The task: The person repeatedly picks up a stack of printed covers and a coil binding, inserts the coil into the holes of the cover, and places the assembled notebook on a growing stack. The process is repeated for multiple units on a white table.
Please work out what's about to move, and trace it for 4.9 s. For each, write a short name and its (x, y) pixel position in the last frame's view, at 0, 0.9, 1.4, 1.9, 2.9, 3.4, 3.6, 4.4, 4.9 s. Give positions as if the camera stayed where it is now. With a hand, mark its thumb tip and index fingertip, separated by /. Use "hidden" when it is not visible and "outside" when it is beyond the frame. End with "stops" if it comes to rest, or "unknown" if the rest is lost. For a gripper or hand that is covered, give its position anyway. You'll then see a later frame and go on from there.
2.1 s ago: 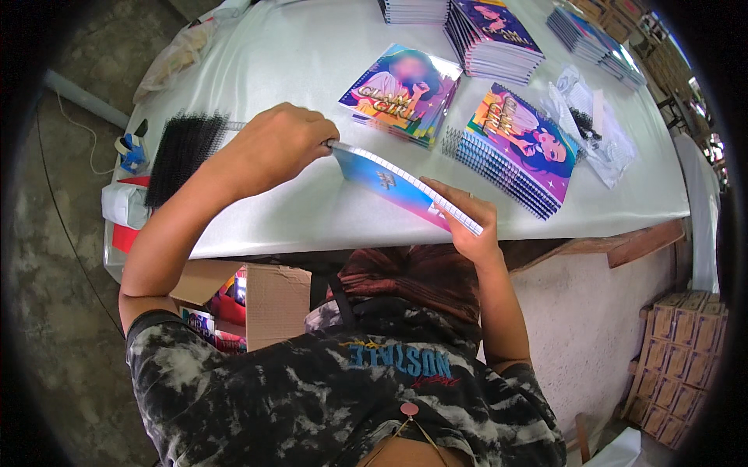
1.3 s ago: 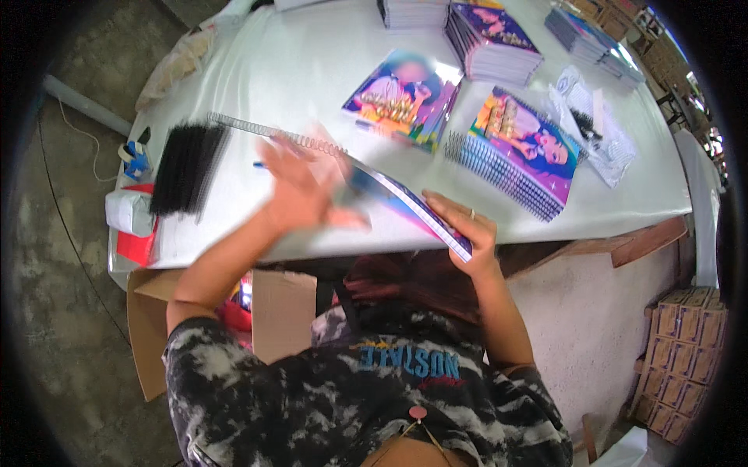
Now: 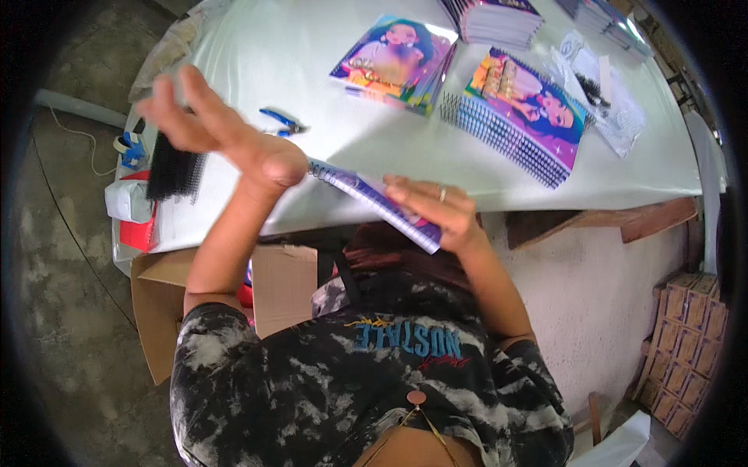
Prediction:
Glam Girl notebook: (376, 203) (388, 181) (364, 172) (374, 185) (385, 216) (409, 210) (405, 198) (434, 160) (529, 103)
black spiral coil: (316, 169) (370, 154) (315, 141) (280, 133) (501, 148) (405, 143) (409, 146) (462, 99) (517, 129)
left hand: (372, 220)/(330, 141) (397, 141)/(348, 63) (390, 256)/(395, 176) (404, 239)/(384, 139) (357, 171)/(373, 152) (397, 149)/(403, 139) (400, 149)/(406, 138) (403, 111)/(386, 86) (476, 80)/(470, 74)
right hand: (401, 211)/(394, 186) (413, 187)/(401, 157) (404, 196)/(389, 165) (393, 205)/(377, 166) (379, 203)/(380, 139) (420, 146)/(418, 156) (422, 148)/(421, 150) (480, 132)/(499, 116) (559, 153)/(574, 150)

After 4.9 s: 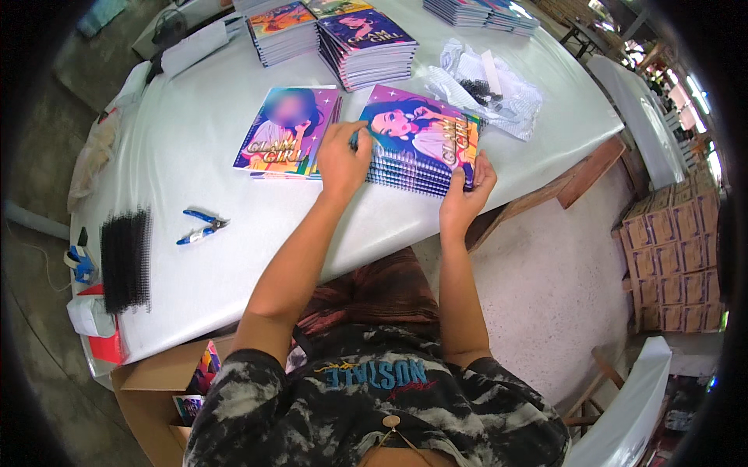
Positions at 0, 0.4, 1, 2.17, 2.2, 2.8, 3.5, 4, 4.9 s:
Glam Girl notebook: (286, 131) (291, 125) (286, 221) (297, 226) (298, 224) (311, 212) (310, 221) (307, 235) (307, 261)
black spiral coil: (415, 161) (411, 161) hidden (148, 266) (149, 260) (222, 203) (165, 228) (148, 255) (199, 232)
left hand: (366, 128)/(360, 124) (304, 149)/(299, 124) (229, 262)/(189, 226) (149, 270)/(154, 259) (151, 264)/(157, 253) (215, 202)/(221, 216) (236, 213)/(230, 200) (231, 229)/(227, 209) (283, 287)/(221, 229)
right hand: (463, 167)/(477, 159) (481, 184)/(509, 172) (334, 238)/(328, 227) (342, 223)/(331, 199) (344, 222)/(332, 199) (356, 213)/(346, 193) (354, 227)/(338, 208) (353, 238)/(334, 220) (336, 265)/(321, 247)

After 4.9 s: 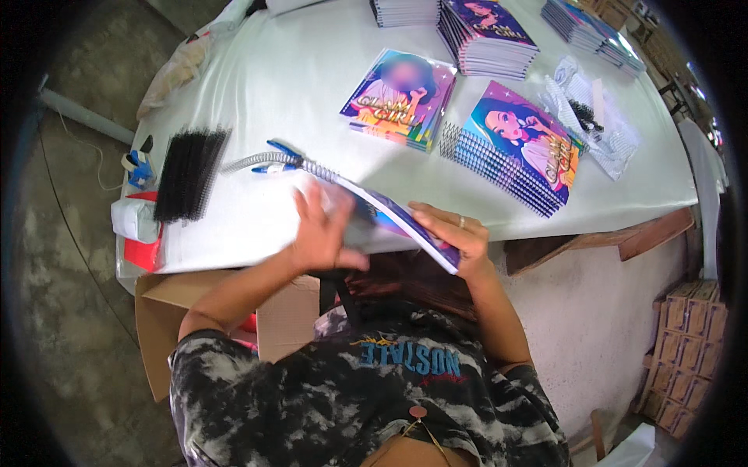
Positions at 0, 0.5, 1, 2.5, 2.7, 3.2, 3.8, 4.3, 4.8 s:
Glam Girl notebook: (397, 222) (378, 235) (394, 230) (378, 191) (360, 184) (431, 256) (490, 188) (536, 137) (528, 130)
black spiral coil: (286, 161) (315, 196) (312, 178) (362, 171) (364, 170) (423, 176) (510, 130) (553, 112) (545, 102)
left hand: (356, 240)/(313, 163) (360, 240)/(301, 174) (371, 268)/(338, 198) (410, 286)/(413, 222) (415, 276)/(408, 214) (398, 177)/(409, 167) (456, 151)/(458, 140) (483, 108)/(480, 105) (382, 127)/(390, 107)
right hand: (421, 235)/(415, 213) (412, 248)/(404, 227) (412, 238)/(406, 215) (397, 229)/(396, 193) (394, 222)/(391, 188) (435, 195)/(440, 195) (539, 170)/(557, 151) (572, 179)/(581, 171) (560, 207)/(588, 203)

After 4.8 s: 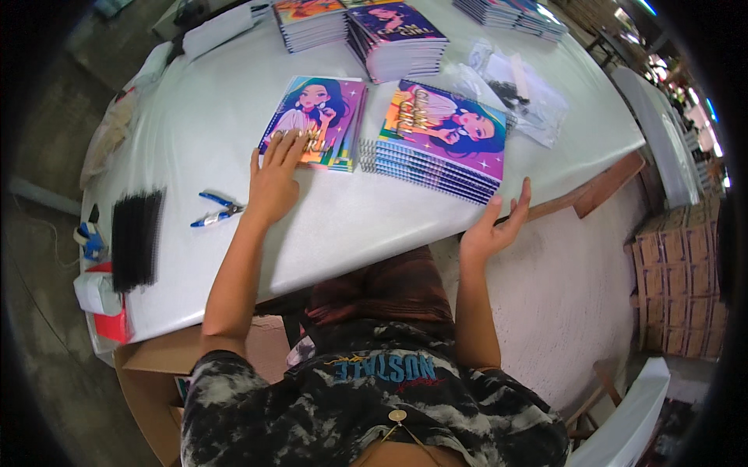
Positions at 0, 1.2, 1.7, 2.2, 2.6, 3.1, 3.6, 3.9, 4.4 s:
Glam Girl notebook: (311, 117) (327, 204) (329, 200) (332, 197) (327, 202) (323, 212) (325, 230) (321, 234) (317, 253)
black spiral coil: hidden (155, 231) (169, 208) (236, 186) (209, 227) (246, 190) (246, 216) (238, 202) (208, 213)
left hand: (299, 160)/(302, 139) (167, 252)/(156, 250) (154, 239)/(160, 221) (232, 188)/(243, 196) (229, 171)/(235, 192) (245, 203)/(241, 181) (239, 232)/(241, 194) (293, 255)/(263, 206) (291, 275)/(243, 213)
right hand: (491, 192)/(520, 180) (365, 203)/(359, 183) (368, 199)/(360, 174) (372, 197)/(364, 171) (368, 201)/(357, 183) (367, 220)/(352, 199) (366, 237)/(346, 216) (358, 241)/(345, 220) (351, 258)/(338, 237)

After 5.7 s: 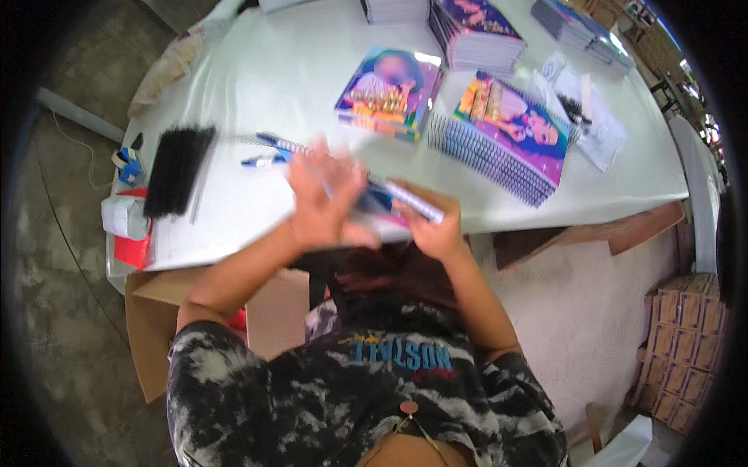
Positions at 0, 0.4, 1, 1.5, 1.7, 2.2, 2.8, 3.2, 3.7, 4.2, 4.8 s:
Glam Girl notebook: (380, 196) (372, 200) (361, 204) (325, 152) (372, 134) (334, 197) (329, 187) (496, 31) (517, 124) stops
Glam Girl notebook: (388, 88) (388, 88) (388, 88) (388, 88) (388, 88) (388, 88) (388, 88) (388, 88) (388, 88) (394, 84) (365, 174)
black spiral coil: (298, 149) (255, 142) (277, 155) (327, 144) (395, 107) (330, 158) (341, 147) (505, 87) (505, 146) (500, 145) hidden
left hand: (382, 226)/(368, 158) (386, 186)/(355, 125) (396, 237)/(359, 154) (405, 261)/(380, 180) (398, 243)/(367, 152) (311, 170)/(314, 144) (299, 157)/(300, 147) (417, 57)/(407, 46) (457, 105)/(454, 104) (392, 100)/(398, 77) (300, 193)/(291, 156)
right hand: (394, 205)/(388, 182) (394, 207)/(380, 177) (379, 219)/(366, 184) (377, 216)/(374, 168) (348, 234)/(363, 154) (345, 177)/(351, 146) (337, 168)/(347, 148) (569, 96)/(600, 97) (545, 173)/(561, 172) (550, 187)/(579, 189) (407, 183)/(402, 170)

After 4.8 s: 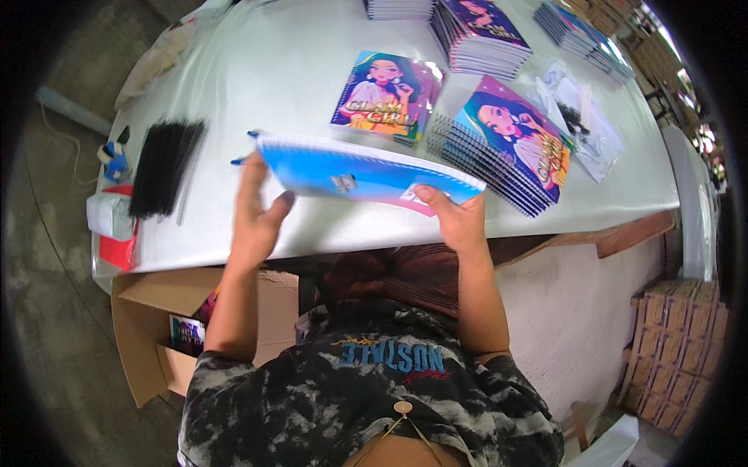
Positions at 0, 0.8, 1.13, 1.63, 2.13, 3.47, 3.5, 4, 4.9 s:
Glam Girl notebook: (365, 177) (362, 183) (375, 175) (376, 177) (375, 185) (348, 236) (349, 227) (349, 201) (355, 237)
black spiral coil: (191, 175) (198, 155) (271, 143) (280, 133) (295, 144) (263, 182) (279, 178) (281, 164) (225, 173)
left hand: (298, 196)/(289, 157) (171, 192)/(167, 187) (271, 143)/(284, 160) (292, 135)/(295, 119) (294, 152)/(299, 127) (313, 251)/(265, 203) (312, 245)/(267, 201) (287, 142)/(269, 150) (302, 231)/(236, 160)
right hand: (410, 191)/(405, 178) (421, 187)/(415, 165) (428, 182)/(425, 157) (426, 185)/(421, 160) (421, 200)/(412, 174) (392, 240)/(384, 220) (392, 238)/(384, 217) (396, 217)/(387, 194) (388, 239)/(385, 212)

